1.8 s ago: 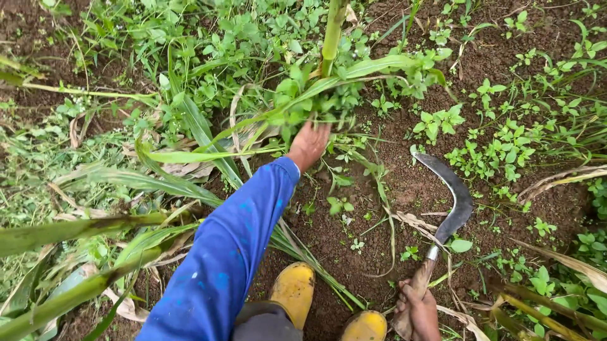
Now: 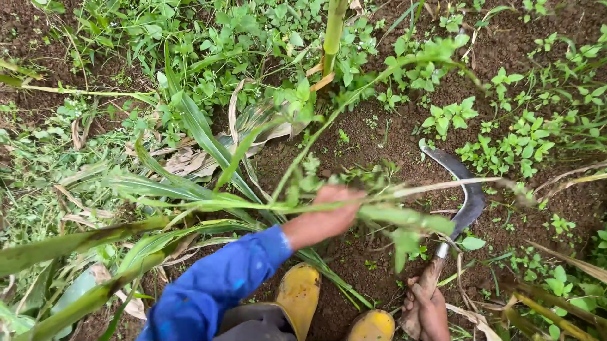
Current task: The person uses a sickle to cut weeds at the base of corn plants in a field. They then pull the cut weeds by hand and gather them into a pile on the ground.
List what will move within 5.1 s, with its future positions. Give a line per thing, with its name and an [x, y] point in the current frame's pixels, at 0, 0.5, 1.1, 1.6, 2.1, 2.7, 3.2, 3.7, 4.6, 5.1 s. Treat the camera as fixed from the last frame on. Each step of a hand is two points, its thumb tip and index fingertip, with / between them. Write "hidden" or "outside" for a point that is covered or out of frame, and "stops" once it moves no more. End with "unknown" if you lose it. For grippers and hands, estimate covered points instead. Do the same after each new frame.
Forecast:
sickle with wooden handle: [451, 235] [450, 235] [450, 235] [450, 235] [450, 236] [451, 231] [451, 233] [467, 231] outside [529, 68]
bunch of weeds and long corn leaves: [346, 199] [317, 161] [292, 151] [304, 206] [328, 215] [233, 105] [220, 126] stops
cut corn top with long striped leaves: [251, 210] [251, 210] [251, 210] [251, 210] [251, 210] [251, 210] [251, 210] [246, 237] [205, 220] [225, 199]
left hand: [337, 191]/[326, 196] [328, 167]/[319, 167] [304, 146]/[303, 147] [320, 206]/[310, 192] [331, 213]/[320, 218] [224, 112]/[226, 81] [329, 266]/[328, 249] [321, 273]/[323, 245] [304, 236]/[296, 227] [321, 213]/[309, 207]
right hand: [412, 285]/[411, 282] [409, 285]/[411, 283] [414, 287]/[411, 281] [416, 286]/[411, 286] [409, 283]/[411, 283] [411, 281]/[411, 279] [415, 283]/[411, 281] [428, 280]/[429, 276] [531, 157]/[538, 165] [487, 108]/[489, 115]

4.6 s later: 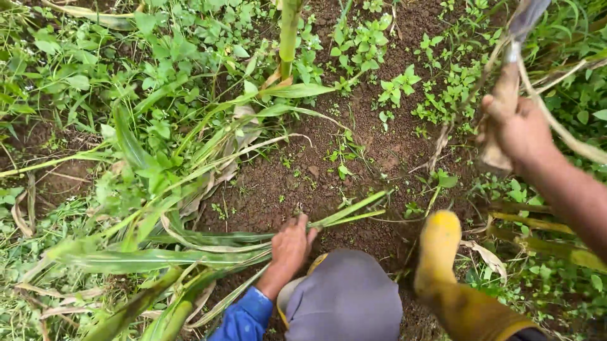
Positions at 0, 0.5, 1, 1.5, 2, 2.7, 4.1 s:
sickle with wooden handle: [518, 36] [449, 26] [427, 61] stops
cut corn top with long striped leaves: [232, 248] [240, 220] [266, 231] [255, 280] [228, 326] [210, 268] [210, 268]
left hand: [316, 229]/[304, 224] [322, 203]/[309, 202] [328, 207]/[315, 206] [319, 250]/[309, 254] [285, 329]/[283, 338] [273, 185]/[259, 182] [273, 154]/[265, 150]
right hand: [484, 101]/[488, 105] [431, 69]/[433, 74] [391, 118]/[382, 106] [386, 120]/[386, 118] [356, 138]/[365, 143] [351, 95]/[344, 78] [299, 130]/[309, 121]

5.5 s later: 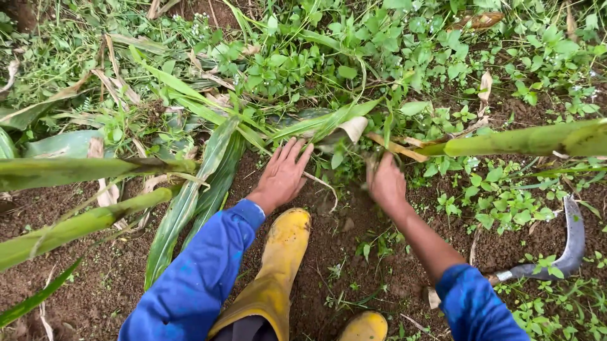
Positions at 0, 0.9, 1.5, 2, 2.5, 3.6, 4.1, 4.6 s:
handful of small leafy weeds: hidden hidden hidden hidden hidden hidden [440, 161] [426, 127]
left hand: [304, 182]/[311, 148] [299, 197]/[308, 169] [299, 195]/[310, 164] [296, 198]/[303, 174] [328, 191]/[342, 173] [363, 178]/[355, 171] [353, 184]/[343, 181] [342, 186]/[348, 185]
right hand: [366, 167]/[378, 162] [356, 171]/[358, 169] [356, 125]/[382, 87] [347, 139]/[348, 130] [418, 201]/[416, 193] [402, 190]/[405, 190] [427, 181]/[430, 192] [438, 148]/[437, 144]

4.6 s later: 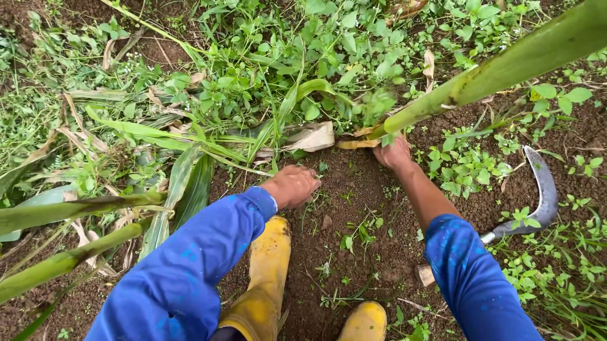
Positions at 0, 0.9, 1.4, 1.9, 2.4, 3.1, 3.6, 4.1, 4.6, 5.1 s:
handful of small leafy weeds: [379, 114] [377, 111] [373, 193] [351, 214] [369, 158] [341, 244] [417, 174] [379, 202] [401, 160] [401, 172]
left hand: [308, 187]/[315, 184] [314, 196]/[303, 201] [341, 169]/[345, 177] [330, 181]/[334, 182] [322, 190]/[325, 183] [314, 189]/[323, 184] [315, 189]/[323, 183] [327, 196]/[337, 191] [350, 221]/[350, 206] [342, 223]/[346, 209]
right hand: [395, 131]/[394, 128] [373, 154]/[375, 162] [396, 203]/[399, 177] [370, 224]/[384, 231] [391, 168]/[391, 155] [367, 257]/[369, 266] [453, 190]/[451, 174] [407, 222]/[411, 225] [421, 180]/[439, 173] [436, 166]/[434, 163]

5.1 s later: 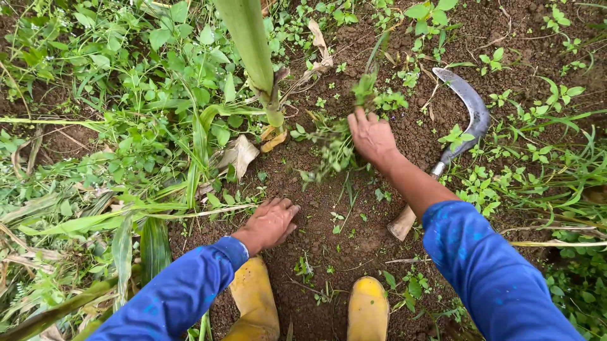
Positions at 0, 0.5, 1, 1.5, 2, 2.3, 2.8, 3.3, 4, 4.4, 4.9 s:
handful of small leafy weeds: [332, 147] [332, 141] [319, 192] [340, 147] [337, 199] [326, 170] [337, 230] [324, 180] [318, 183] [315, 152] [324, 149]
left hand: [294, 223]/[297, 207] [291, 226]/[292, 212] [289, 228]/[289, 210] [291, 231]/[296, 216] [290, 235]/[293, 218] [289, 236]/[292, 220] [290, 236]/[293, 219] [290, 238]/[292, 221] [292, 234]/[295, 220] [290, 236]/[293, 220] [293, 232]/[296, 216]
right hand: [359, 127]/[357, 124] [366, 135]/[370, 137] [348, 172]/[343, 163] [369, 156]/[373, 155] [365, 179]/[349, 165] [359, 171]/[353, 150] [353, 201]/[353, 203] [360, 163]/[352, 159] [352, 165]/[345, 164] [350, 136]/[347, 128] [357, 138]/[358, 137]

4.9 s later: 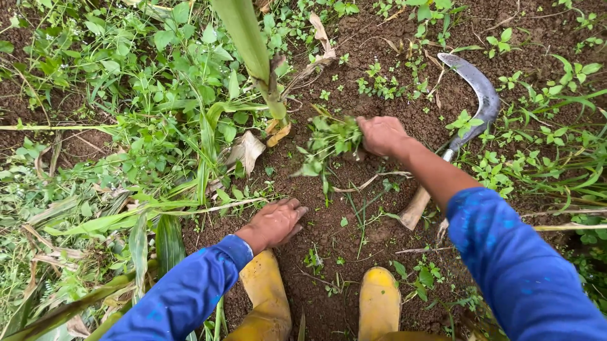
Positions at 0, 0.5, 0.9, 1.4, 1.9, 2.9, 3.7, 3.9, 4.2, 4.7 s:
sickle with wooden handle: [455, 145] [455, 145] [455, 145] [458, 142] [439, 126] stops
handful of small leafy weeds: [330, 142] [348, 158] [350, 205] [350, 256] [380, 238] [339, 263] [349, 246] [367, 195] [374, 206] [374, 237]
left hand: [301, 225]/[304, 209] [303, 173]/[316, 173] [385, 174]/[382, 177] [417, 216]/[418, 212] [383, 188]/[383, 175] [368, 197]/[367, 189] [362, 196]/[364, 186] [360, 190]/[362, 184] [362, 193]/[364, 183] [373, 198]/[376, 189]
right hand: [363, 129]/[364, 128] [376, 177]/[382, 171] [380, 218]/[382, 207] [387, 270]/[388, 273] [426, 243]/[413, 229] [381, 263]/[380, 264] [395, 230]/[382, 215] [409, 198]/[396, 177] [409, 199]/[402, 196] [421, 264]/[415, 252]

